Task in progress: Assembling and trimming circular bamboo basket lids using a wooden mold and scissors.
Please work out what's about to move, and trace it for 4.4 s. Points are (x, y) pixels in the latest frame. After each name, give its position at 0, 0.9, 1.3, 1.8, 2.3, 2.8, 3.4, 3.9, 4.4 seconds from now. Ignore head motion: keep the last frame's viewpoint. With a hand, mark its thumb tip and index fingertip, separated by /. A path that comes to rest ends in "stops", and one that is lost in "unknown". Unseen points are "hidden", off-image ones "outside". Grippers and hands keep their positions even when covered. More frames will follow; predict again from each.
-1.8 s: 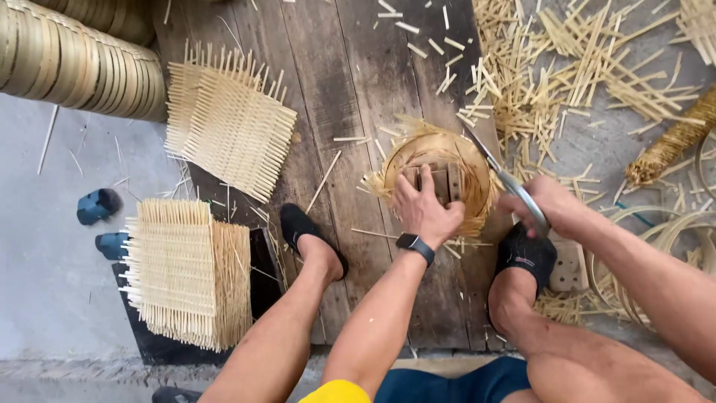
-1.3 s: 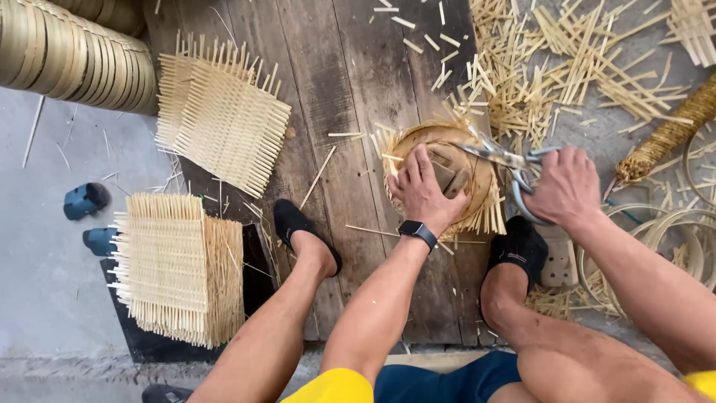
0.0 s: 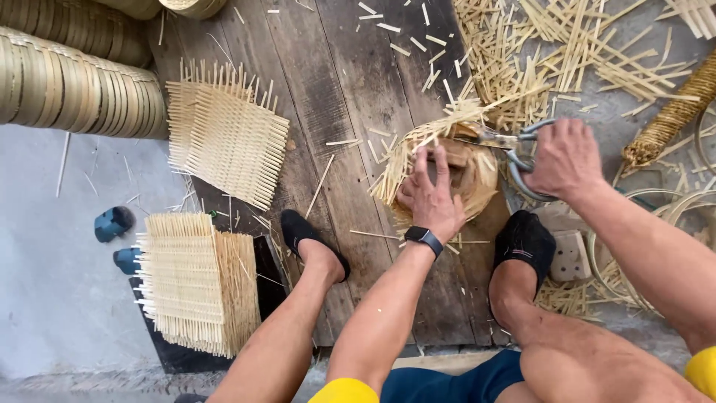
large metal scissors: (509, 143) (519, 137) (536, 141) (529, 155) (546, 162) (539, 139) (525, 140) (525, 139) (562, 100)
left hand: (456, 195)/(432, 143) (471, 175)/(419, 148) (469, 185)/(412, 142) (471, 201)/(434, 141) (450, 210)/(452, 147) (464, 216)/(433, 150) (456, 207)/(429, 147) (434, 214)/(455, 153) (448, 187)/(389, 150)
right hand: (524, 164)/(554, 134) (538, 151)/(564, 125) (557, 151)/(584, 137) (546, 159)/(563, 154) (539, 143)/(564, 134) (556, 163)/(579, 131) (535, 146)/(570, 141) (540, 153)/(568, 130) (556, 129)/(594, 134)

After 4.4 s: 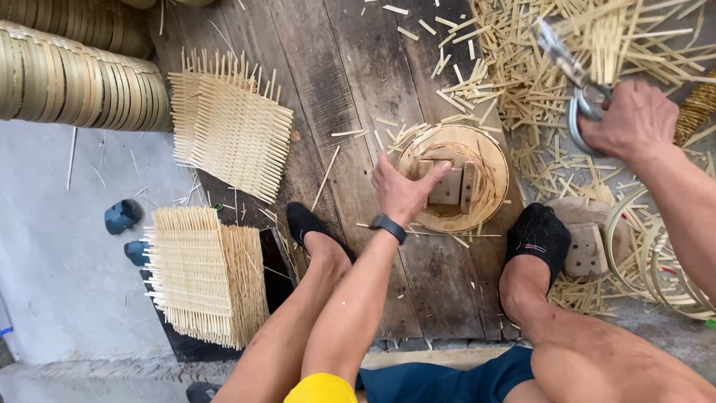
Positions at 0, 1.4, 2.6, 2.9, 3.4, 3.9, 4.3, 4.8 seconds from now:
large metal scissors: (580, 85) (602, 102) stops
round wooden mold: (453, 179) (463, 184) (451, 161) (454, 163) (497, 169) (503, 155) (524, 162) (582, 160)
round woven bamboo lid: (453, 179) (466, 150) (452, 167) (456, 167) (476, 154) (488, 131) (458, 171) (446, 206)
left hand: (456, 180)/(394, 141) (448, 165)/(447, 145) (418, 204)/(422, 198) (433, 205)/(434, 204) (463, 204)/(443, 168) (453, 149)/(460, 146) (416, 160)/(422, 157) (407, 228)/(410, 227)
right hand: (571, 116)/(612, 121) (491, 150)/(482, 137) (498, 189)/(490, 190) (501, 184)/(495, 191) (503, 176)/(499, 164) (493, 176)/(521, 158) (515, 182)/(509, 151) (601, 172)/(567, 158)

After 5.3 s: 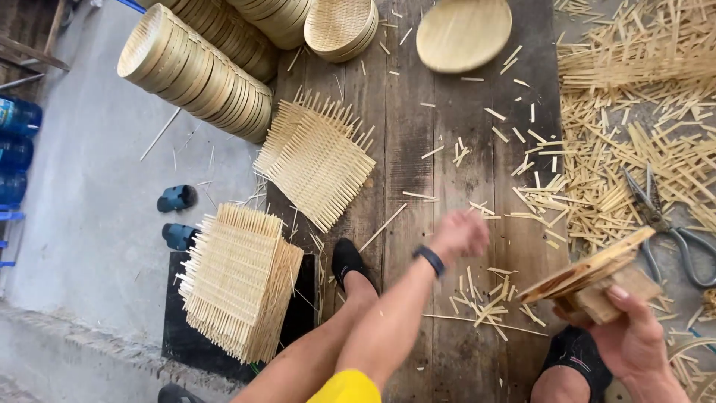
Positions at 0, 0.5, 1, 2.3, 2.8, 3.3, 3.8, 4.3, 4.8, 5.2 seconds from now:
round wooden mold: (595, 278) (504, 250) (511, 254) hidden hidden hidden hidden hidden hidden hidden
square woven bamboo mat: (317, 163) (317, 163) (320, 170) (499, 233) (494, 242) stops
thin bamboo hoop: hidden hidden hidden hidden outside outside (523, 236) (478, 239) (490, 249) (492, 251)
left hand: (480, 220)/(479, 230) (417, 212)/(408, 208) (324, 210)/(312, 212) (436, 238)/(432, 231) (435, 245)/(430, 232) (433, 206)/(412, 187) (420, 196)/(445, 212) (403, 216)/(411, 217) (433, 243)/(431, 238) (433, 243)/(432, 237)
right hand: (619, 292)/(593, 270) (548, 287)/(540, 273) (567, 315)/(557, 316) (546, 249)/(556, 240) outside outside (638, 201)/(610, 236) (557, 228)/(558, 235) (548, 247)/(554, 242) (550, 248)/(556, 243)

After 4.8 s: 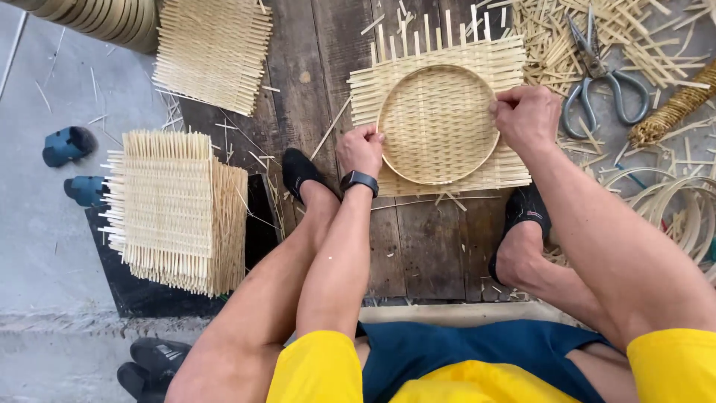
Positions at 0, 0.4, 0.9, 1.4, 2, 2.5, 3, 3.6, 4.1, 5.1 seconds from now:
square woven bamboo mat: (439, 118) (439, 118) (439, 118) (439, 118) (443, 117) (449, 104) (438, 118) (434, 124) (436, 133) (443, 70)
thin bamboo hoop: (439, 124) (441, 126) (438, 127) (438, 131) (446, 126) (446, 113) (439, 117) (434, 123) (436, 131) (448, 72)
left hand: (381, 134)/(378, 129) (380, 135)/(377, 129) (382, 138)/(377, 133) (384, 135)/(379, 131) (425, 70)/(424, 62) (424, 65)/(424, 64) (424, 58)/(418, 72) (419, 60)/(409, 81) (374, 91)/(370, 97) (435, 121)/(448, 108)
right hand: (495, 105)/(500, 98) (497, 106)/(502, 99) (495, 104)/(502, 96) (487, 109)/(497, 89) (413, 182)/(411, 128) (420, 171)/(410, 136) (445, 59)/(443, 60) (463, 43)/(463, 89) (388, 83)/(407, 83) (615, 90)/(634, 80)

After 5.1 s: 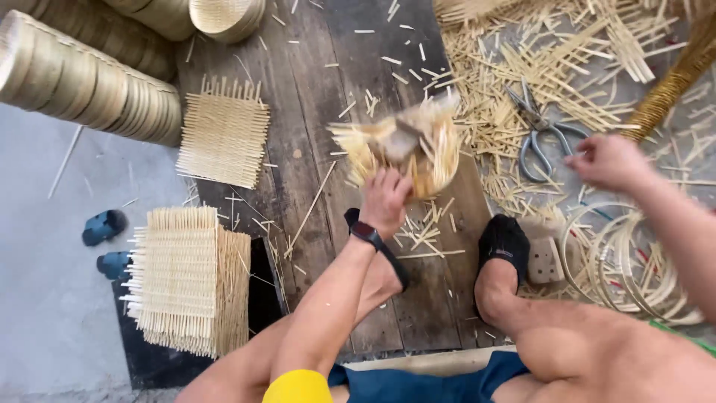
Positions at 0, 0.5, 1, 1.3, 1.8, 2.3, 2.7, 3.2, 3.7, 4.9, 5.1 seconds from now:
large metal scissors: (540, 128) (542, 124) (543, 155) (516, 167) (499, 160) (485, 154) (490, 156) (495, 156) (487, 155) stops
round wooden mold: (403, 146) (413, 160) (411, 161) (422, 165) (428, 177) (432, 181) (429, 183) (420, 177) (432, 184) stops
square woven bamboo mat: (403, 151) (411, 164) (413, 161) (422, 165) (426, 177) (430, 181) (427, 182) (420, 177) (430, 183) stops
thin bamboo hoop: (405, 154) (412, 164) (411, 161) (422, 165) (427, 177) (431, 181) (428, 183) (420, 177) (431, 183) stops
left hand: (399, 195)/(407, 184) (435, 158)/(388, 149) (428, 173)/(383, 132) (434, 188)/(401, 140) (441, 196)/(414, 143) (435, 206)/(427, 149) (425, 212)/(432, 152) (446, 193)/(402, 156) (431, 205)/(417, 165) (437, 198)/(406, 150) (434, 205)/(410, 150)
right hand: (566, 155)/(585, 145) (543, 170)/(567, 152) (532, 187)/(547, 178) (504, 190)/(528, 178) (504, 170)/(528, 159) (493, 163)/(516, 150) (504, 166)/(525, 161) (504, 169)/(525, 152) (496, 158)/(523, 149) (512, 161)/(526, 156) (517, 161)/(532, 157)

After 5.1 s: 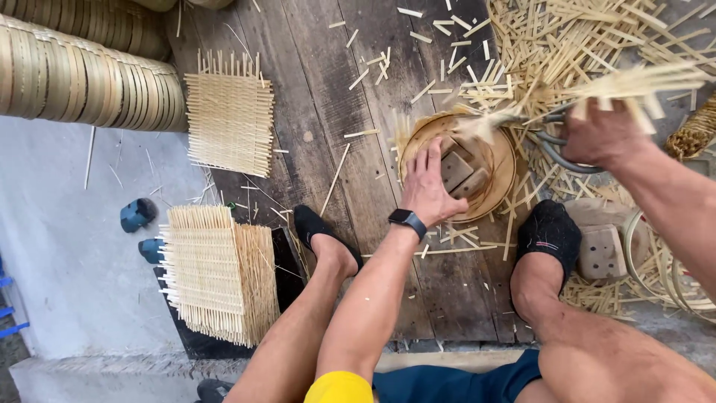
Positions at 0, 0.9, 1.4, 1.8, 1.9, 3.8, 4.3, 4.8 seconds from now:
large metal scissors: (530, 124) (526, 124) (524, 132) (525, 127) (512, 133) hidden hidden hidden
round wooden mold: (460, 169) (448, 163) (453, 174) (448, 174) (450, 174) (492, 176) (488, 153) (495, 161)
square woven bamboo mat: (459, 169) (448, 165) (453, 174) (448, 174) (450, 174) (494, 182) (489, 155) (477, 139)
thin bamboo hoop: (459, 169) (448, 165) (453, 174) (448, 174) (450, 174) (494, 182) (489, 155) (476, 137)
left hand: (464, 199)/(433, 135) (465, 194)/(427, 133) (444, 199)/(454, 131) (473, 189)/(459, 138) (473, 196)/(472, 143) (437, 171)/(433, 171) (456, 196)/(462, 192) (454, 194)/(438, 169)
right hand: (570, 132)/(591, 125) (552, 140)/(577, 135) (542, 147)/(570, 116) (542, 141)/(576, 113) (532, 147)/(563, 122) unknown

